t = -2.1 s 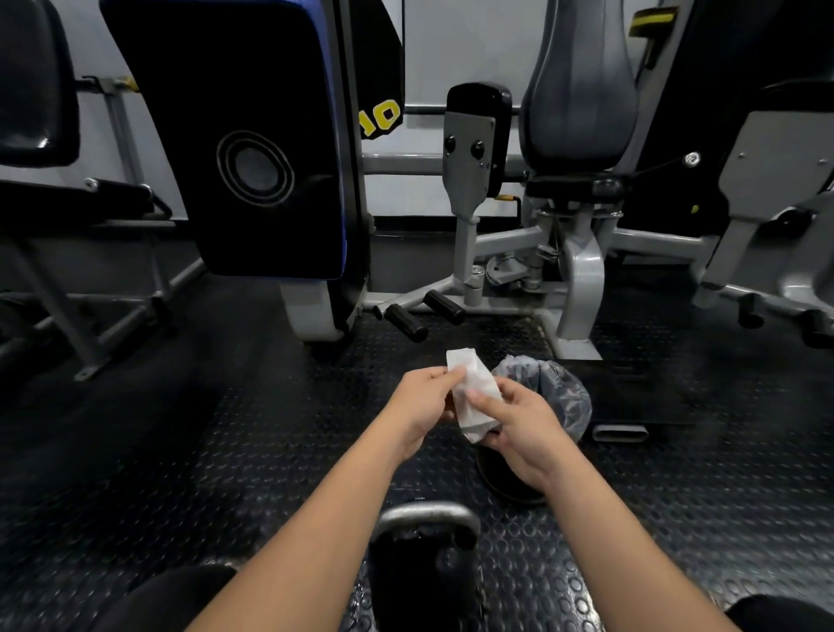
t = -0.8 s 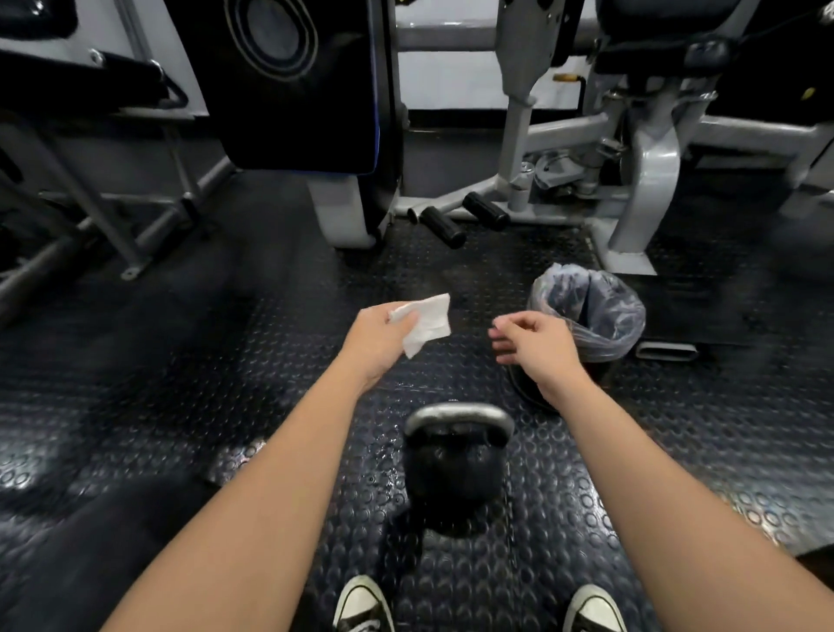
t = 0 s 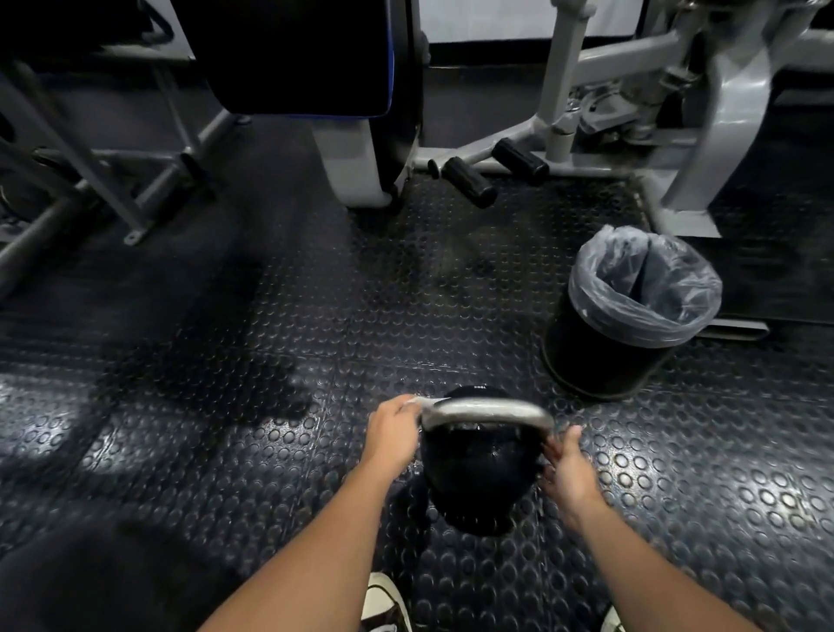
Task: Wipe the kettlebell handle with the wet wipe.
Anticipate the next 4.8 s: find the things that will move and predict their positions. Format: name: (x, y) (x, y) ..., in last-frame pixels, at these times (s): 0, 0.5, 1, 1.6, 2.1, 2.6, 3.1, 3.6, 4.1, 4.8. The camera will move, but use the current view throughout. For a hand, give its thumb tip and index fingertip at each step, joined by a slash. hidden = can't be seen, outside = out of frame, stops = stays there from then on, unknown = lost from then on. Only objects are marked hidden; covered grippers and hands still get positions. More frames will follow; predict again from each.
white wet wipe: (422, 403) (419, 408) (416, 421) (418, 432) (422, 435) (419, 431) (417, 432) (418, 428) (422, 432) (426, 433)
left hand: (412, 403)/(436, 402) (406, 416)/(422, 421) (408, 423)/(421, 422) (412, 422)/(426, 422) (414, 425)/(418, 423) (414, 423)/(419, 422) (410, 425)/(416, 421) (416, 421)/(425, 416) (413, 433)/(416, 427) (418, 431)/(434, 427)
right hand: (574, 425)/(541, 437) (573, 421)/(537, 435) (573, 417)/(531, 436) (571, 416)/(528, 436) (569, 418)/(529, 434) (572, 420)/(527, 432) stops

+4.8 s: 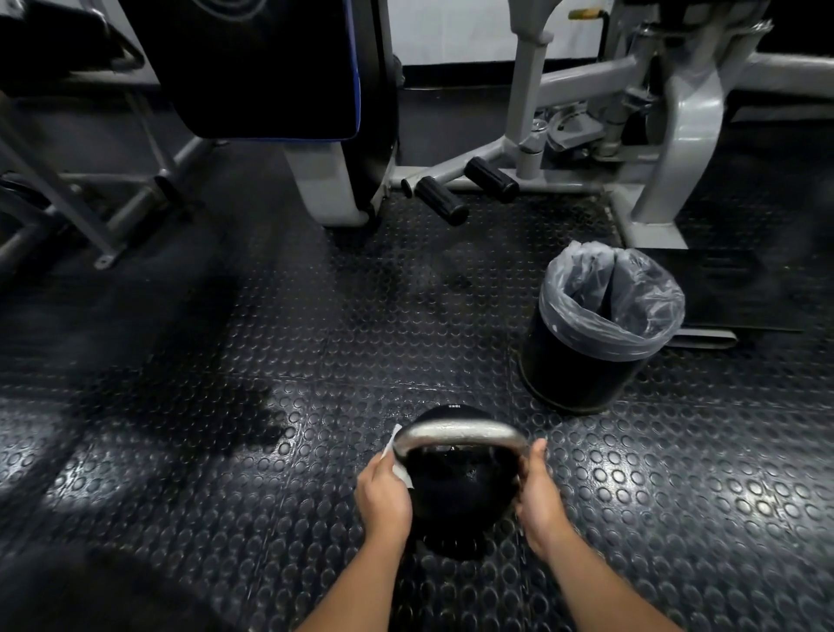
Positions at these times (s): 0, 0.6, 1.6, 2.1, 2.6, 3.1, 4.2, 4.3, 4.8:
left hand: (390, 456)/(406, 451) (391, 472)/(396, 462) (392, 463)/(406, 449) (393, 470)/(406, 456) (391, 455)/(404, 446) (392, 461)/(400, 447) (392, 462)/(403, 452) (396, 467)/(407, 456) (398, 467)/(417, 465)

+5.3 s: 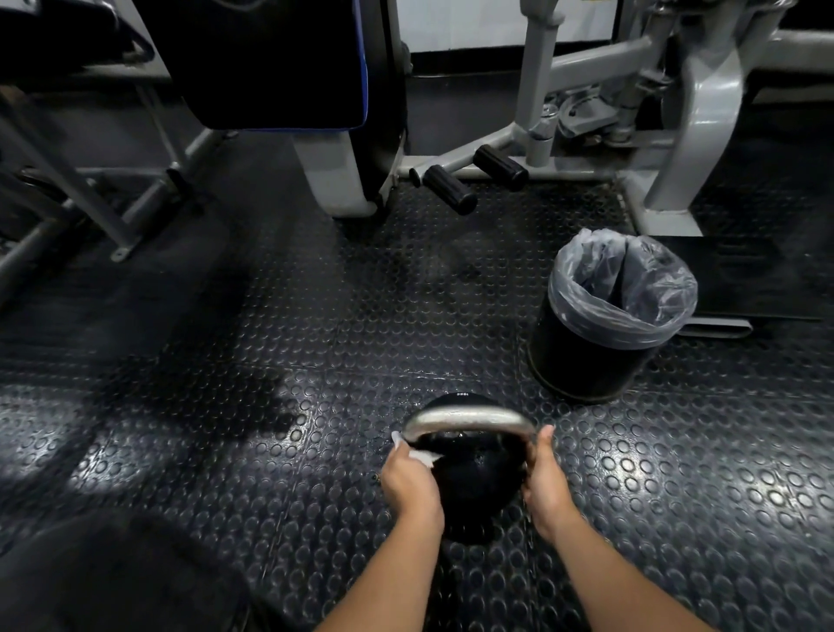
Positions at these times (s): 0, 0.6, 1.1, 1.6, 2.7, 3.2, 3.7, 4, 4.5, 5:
white wet wipe: (416, 451) (428, 443) (431, 442) (433, 446) (430, 446) (434, 444) (428, 448) (423, 449) (405, 415) (422, 405)
left hand: (410, 448)/(422, 438) (411, 453)/(416, 436) (408, 447)/(417, 434) (414, 449)/(421, 438) (413, 446)/(411, 442) (420, 447)/(420, 437) (416, 460)/(416, 454) (404, 450)/(413, 440) (392, 419)/(410, 423) (410, 398)/(436, 400)

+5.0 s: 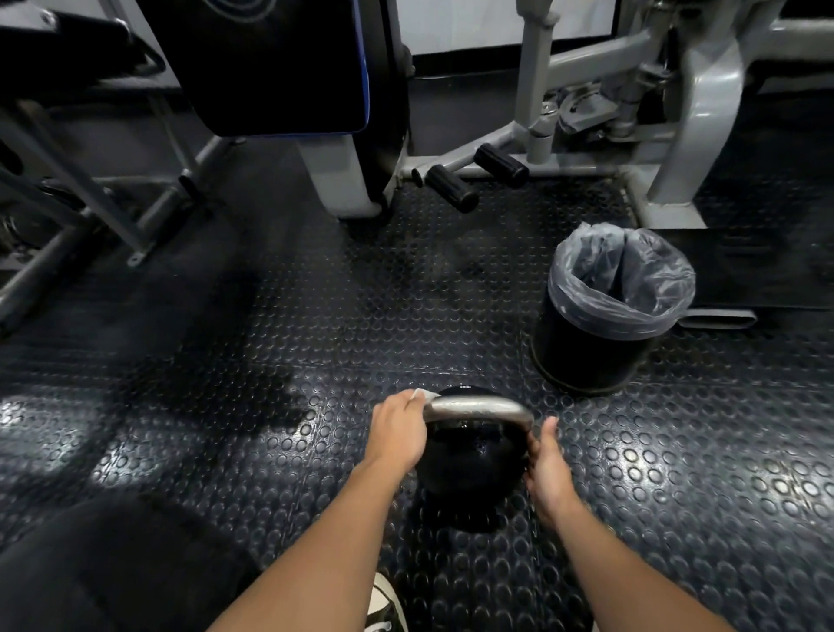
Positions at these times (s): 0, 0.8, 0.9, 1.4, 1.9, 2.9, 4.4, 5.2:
left hand: (413, 390)/(438, 391) (418, 389)/(444, 394) (410, 394)/(431, 402) (415, 386)/(438, 398) (417, 400)/(426, 392) (425, 409)/(425, 385) (435, 434)/(420, 402) (435, 427)/(420, 396)

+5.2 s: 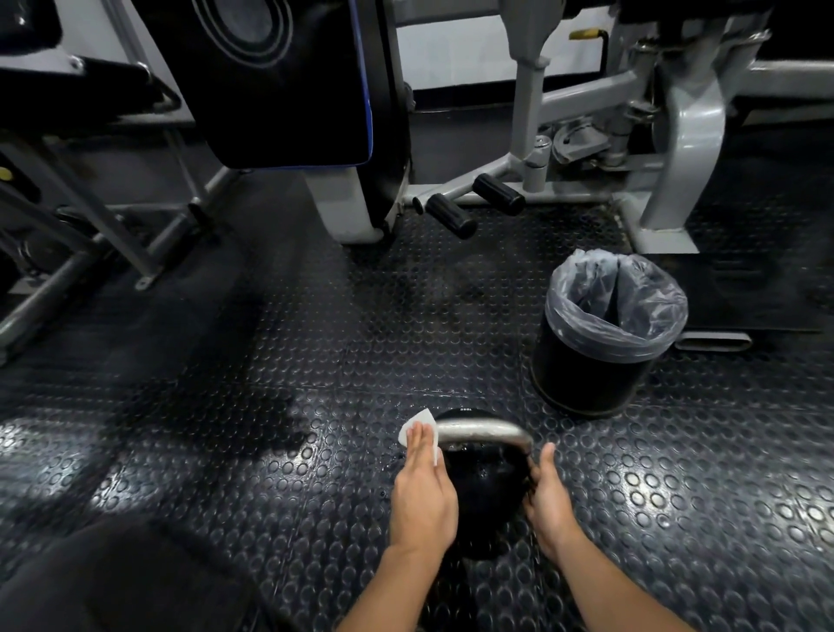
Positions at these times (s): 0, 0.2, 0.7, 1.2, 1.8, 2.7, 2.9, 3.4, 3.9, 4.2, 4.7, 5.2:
white wet wipe: (418, 430) (422, 433) (425, 433) (424, 445) (423, 443) (436, 444) (442, 453) stops
left hand: (435, 449)/(421, 418) (439, 458)/(424, 420) (442, 456)/(421, 419) (447, 468)/(424, 426) (444, 453)/(425, 429) (436, 444)/(434, 436) (430, 445)/(433, 442) (427, 449)/(438, 445) (430, 448)/(442, 446) (432, 449)/(445, 449) (433, 453)/(442, 452) (429, 454)/(442, 456)

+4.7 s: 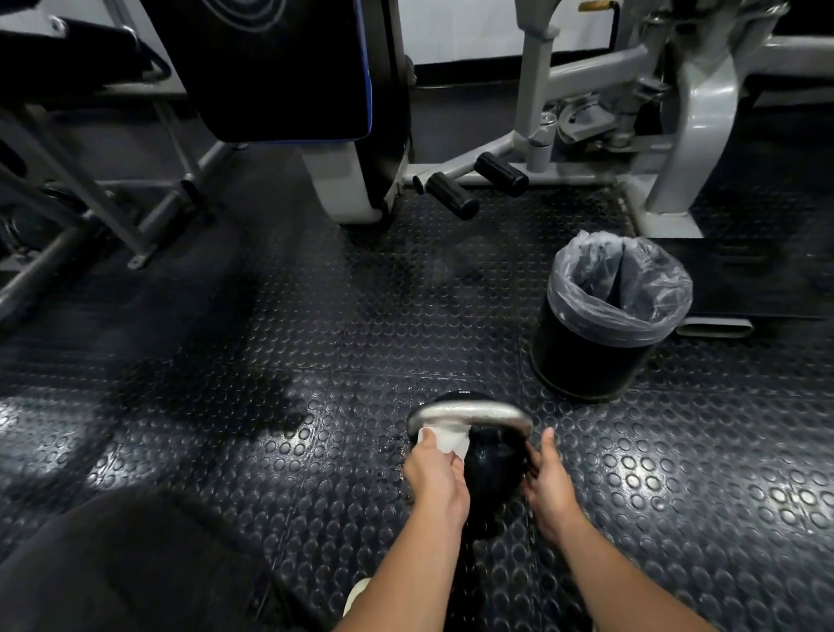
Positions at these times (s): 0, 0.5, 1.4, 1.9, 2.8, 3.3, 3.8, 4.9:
white wet wipe: (447, 438) (444, 441) (448, 438) (450, 441) (454, 441) (444, 438) (425, 424) (453, 390)
left hand: (432, 435)/(440, 434) (427, 436)/(440, 438) (434, 435)/(444, 431) (434, 436)/(445, 432) (436, 440)/(444, 436) (431, 434)/(439, 428) (396, 414)/(417, 421) (441, 370)/(429, 397)

